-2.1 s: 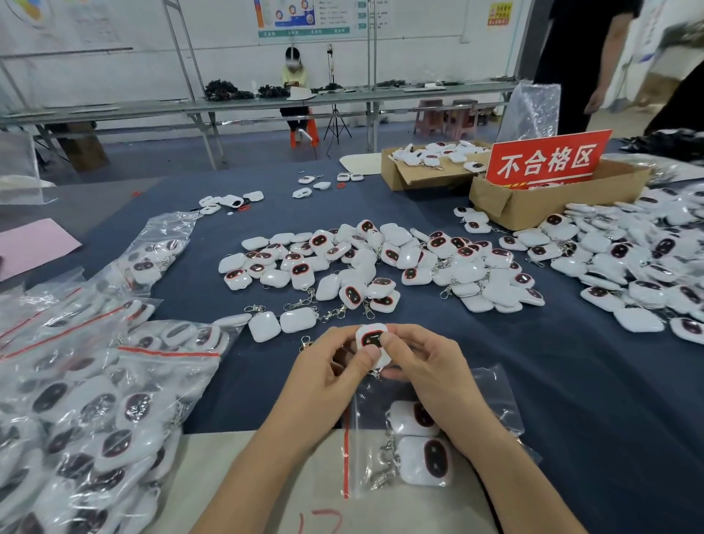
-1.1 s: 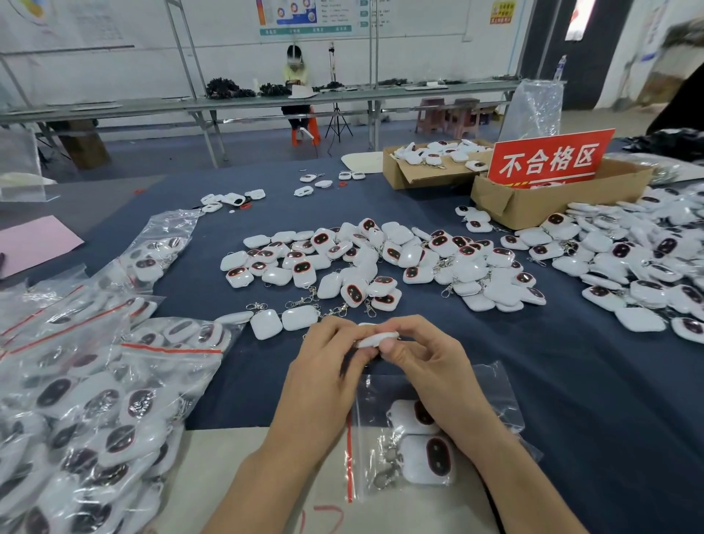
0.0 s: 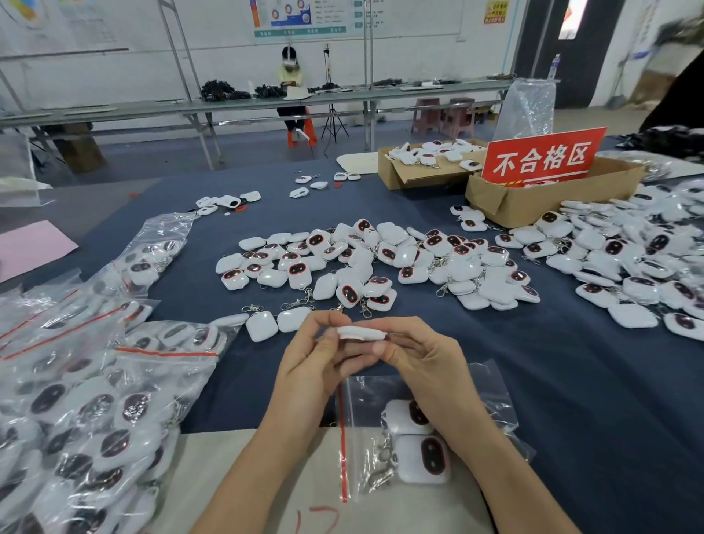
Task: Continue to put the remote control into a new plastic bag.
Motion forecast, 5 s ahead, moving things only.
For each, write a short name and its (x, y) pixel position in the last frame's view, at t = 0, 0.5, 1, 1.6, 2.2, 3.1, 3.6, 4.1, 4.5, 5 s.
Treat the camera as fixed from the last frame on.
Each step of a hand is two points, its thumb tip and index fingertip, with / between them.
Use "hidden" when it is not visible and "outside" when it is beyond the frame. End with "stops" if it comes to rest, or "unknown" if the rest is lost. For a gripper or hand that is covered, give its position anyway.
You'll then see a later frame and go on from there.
white key fob remote: (361, 334) (364, 339) (368, 342) (377, 331) (313, 406) (355, 403) (393, 431) (415, 452) hidden hidden
clear zip bag with red seal, holding remotes: (427, 429) (427, 429) (427, 429) (427, 429) (427, 429) (439, 430) (436, 429) (450, 433) (451, 425) (449, 424)
left hand: (332, 327)/(352, 326) (350, 331)/(357, 308) (356, 347)/(375, 324) (377, 344)/(374, 318) (295, 408)/(316, 404) (336, 406)/(355, 384) (371, 423)/(366, 424) (388, 456)/(383, 429) (407, 453)/(403, 420) (397, 445)/(399, 415)
right hand: (375, 348)/(368, 325) (369, 352)/(367, 332) (380, 343)/(379, 331) (394, 325)/(390, 319) (392, 328)/(376, 322) (364, 362)/(346, 353) (358, 356)/(348, 349) (358, 372)/(375, 389) (345, 365)/(353, 379) (341, 367)/(351, 381)

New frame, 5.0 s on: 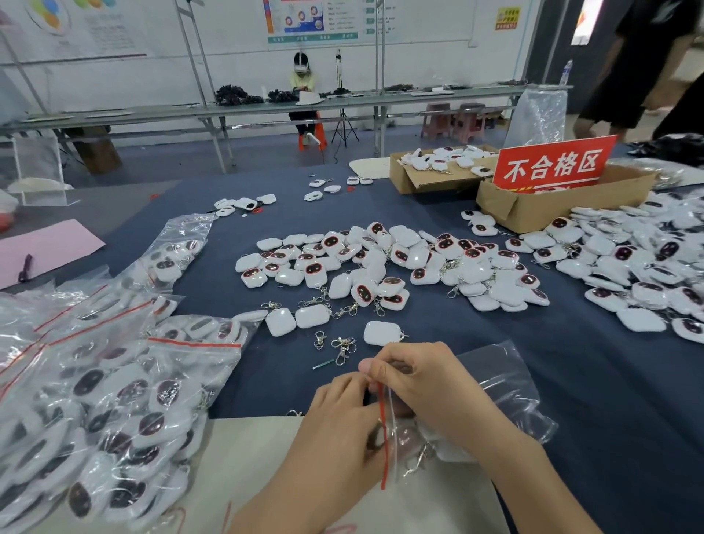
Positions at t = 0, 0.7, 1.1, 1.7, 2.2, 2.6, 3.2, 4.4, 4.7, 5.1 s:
clear zip bag with red seal, holding remotes: (460, 416) (445, 405) stops
white key fob remote: (383, 333) (383, 333) (389, 326) (395, 329) (397, 334) (398, 333) (397, 332) (399, 320) (396, 327) (399, 329)
left hand: (411, 434)/(412, 408) (344, 361)/(363, 352) (384, 330)/(384, 318) (389, 322)/(400, 308) (391, 330)/(401, 319) (393, 329)/(404, 314) (401, 339)/(411, 312) (395, 319)/(394, 296) (393, 333)/(392, 310) (392, 335)/(395, 322)
right hand: (359, 360)/(367, 373) (412, 309)/(398, 308) (405, 332)/(395, 316) (401, 329)/(392, 320) (403, 331)/(393, 326) (405, 328)/(396, 325) (405, 328)/(396, 326) (408, 333)/(403, 307) (406, 335)/(405, 312) (411, 333)/(407, 315)

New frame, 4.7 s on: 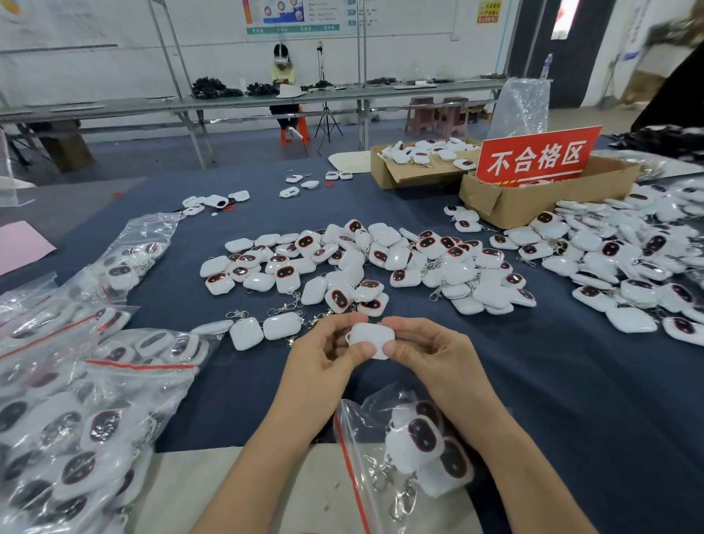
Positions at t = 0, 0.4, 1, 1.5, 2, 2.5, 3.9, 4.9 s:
left hand: (369, 345)/(368, 319) (368, 347)/(370, 333) (360, 326)/(371, 330) (364, 325)/(384, 331) (372, 332)/(376, 318) (368, 346)/(375, 330) (361, 330)/(367, 310) (357, 337)/(374, 325)

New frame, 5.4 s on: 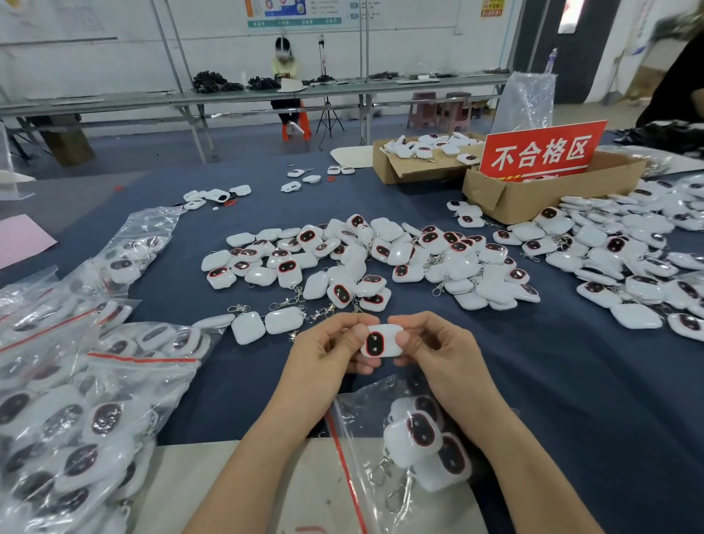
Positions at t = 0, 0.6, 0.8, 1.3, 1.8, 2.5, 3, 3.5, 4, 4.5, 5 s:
white key fob remote: (414, 436) (414, 436) hidden hidden hidden (386, 436) stops
clear zip bag with red seal, holding remotes: (412, 449) (412, 449) (412, 449) (438, 451) (430, 448) (400, 448) (390, 443) stops
white key fob remote: (382, 340) (300, 336) (280, 412) (319, 414) (346, 414) (411, 384) stops
white key fob remote: (284, 320) (284, 320) (284, 320) (284, 320) (284, 320) (284, 320) (284, 320) (294, 309) (351, 318) (353, 331) (355, 330)
left hand: (361, 325)/(378, 322) (288, 327)/(295, 310) (269, 420)/(287, 395) (304, 434)/(321, 428) (327, 425)/(340, 442) (291, 442)/(346, 422) (274, 359)/(272, 331) (282, 306)/(289, 319) (345, 316)/(346, 292) (344, 325)/(353, 317) (350, 325)/(359, 315)
right hand: (394, 333)/(388, 323) (421, 321)/(382, 312) (384, 402)/(327, 425) (371, 398)/(353, 431) (368, 390)/(352, 416) (407, 338)/(373, 334) (410, 306)/(387, 293) (416, 306)/(398, 299) (358, 334)/(361, 331) (359, 329)/(355, 323) (360, 331)/(355, 315)

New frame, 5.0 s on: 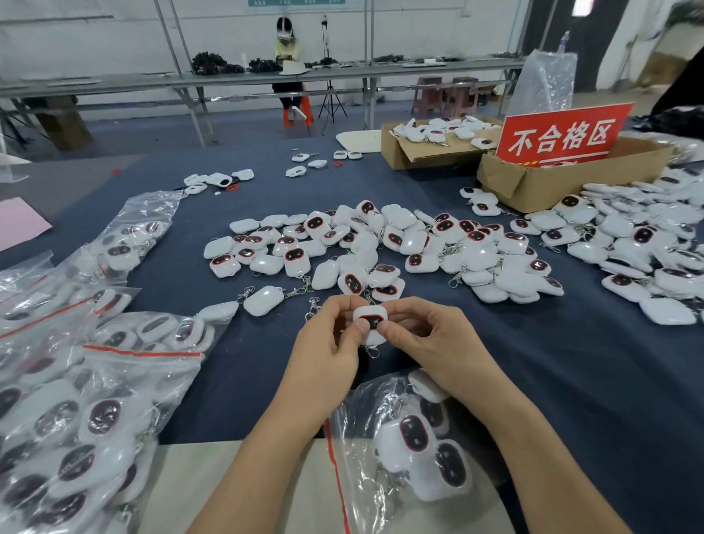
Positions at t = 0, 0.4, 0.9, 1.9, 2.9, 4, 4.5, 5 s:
white key fob remote: (371, 324) (376, 321) (381, 324) (517, 69) hidden hidden hidden hidden
white key fob remote: (352, 283) (352, 283) (352, 283) hidden (360, 273) (386, 302) stops
left hand: (365, 318)/(375, 307) (376, 320)/(382, 296) (379, 328)/(390, 306) (468, 78)/(471, 73) (365, 257)/(360, 261) (376, 302)/(382, 302) (377, 304)/(388, 304) (376, 303)/(389, 299)
right hand: (375, 324)/(371, 308) (381, 321)/(376, 305) (382, 328)/(381, 313) (500, 260)/(494, 250) (447, 283)/(436, 269) (394, 303)/(380, 280) (392, 309)/(379, 287) (392, 307)/(381, 287)

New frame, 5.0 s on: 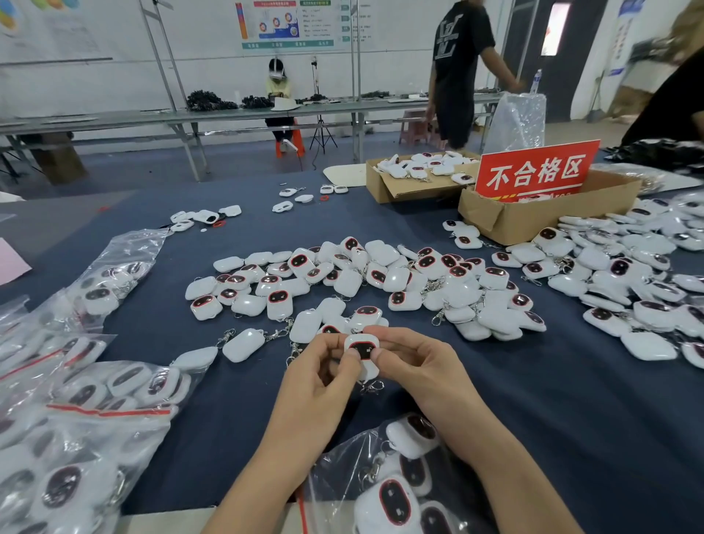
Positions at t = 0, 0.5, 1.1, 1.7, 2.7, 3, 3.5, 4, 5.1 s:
white key fob remote: (362, 355) (362, 353) (360, 353) (367, 348) (361, 351) (360, 354) (347, 363) (365, 350) (361, 350)
left hand: (356, 348)/(368, 345) (359, 349)/(370, 344) (361, 362)/(366, 338) (370, 354)/(372, 342) (352, 351)/(364, 336) (347, 346)/(363, 347) (328, 325)/(359, 347) (348, 330)/(372, 338) (354, 351)/(363, 335)
right hand: (372, 351)/(360, 331) (369, 349)/(360, 328) (367, 347)/(360, 323) (373, 346)/(367, 339) (370, 348)/(364, 329) (371, 347)/(363, 329) (353, 363)/(345, 340) (374, 354)/(371, 346) (366, 352)/(368, 332)

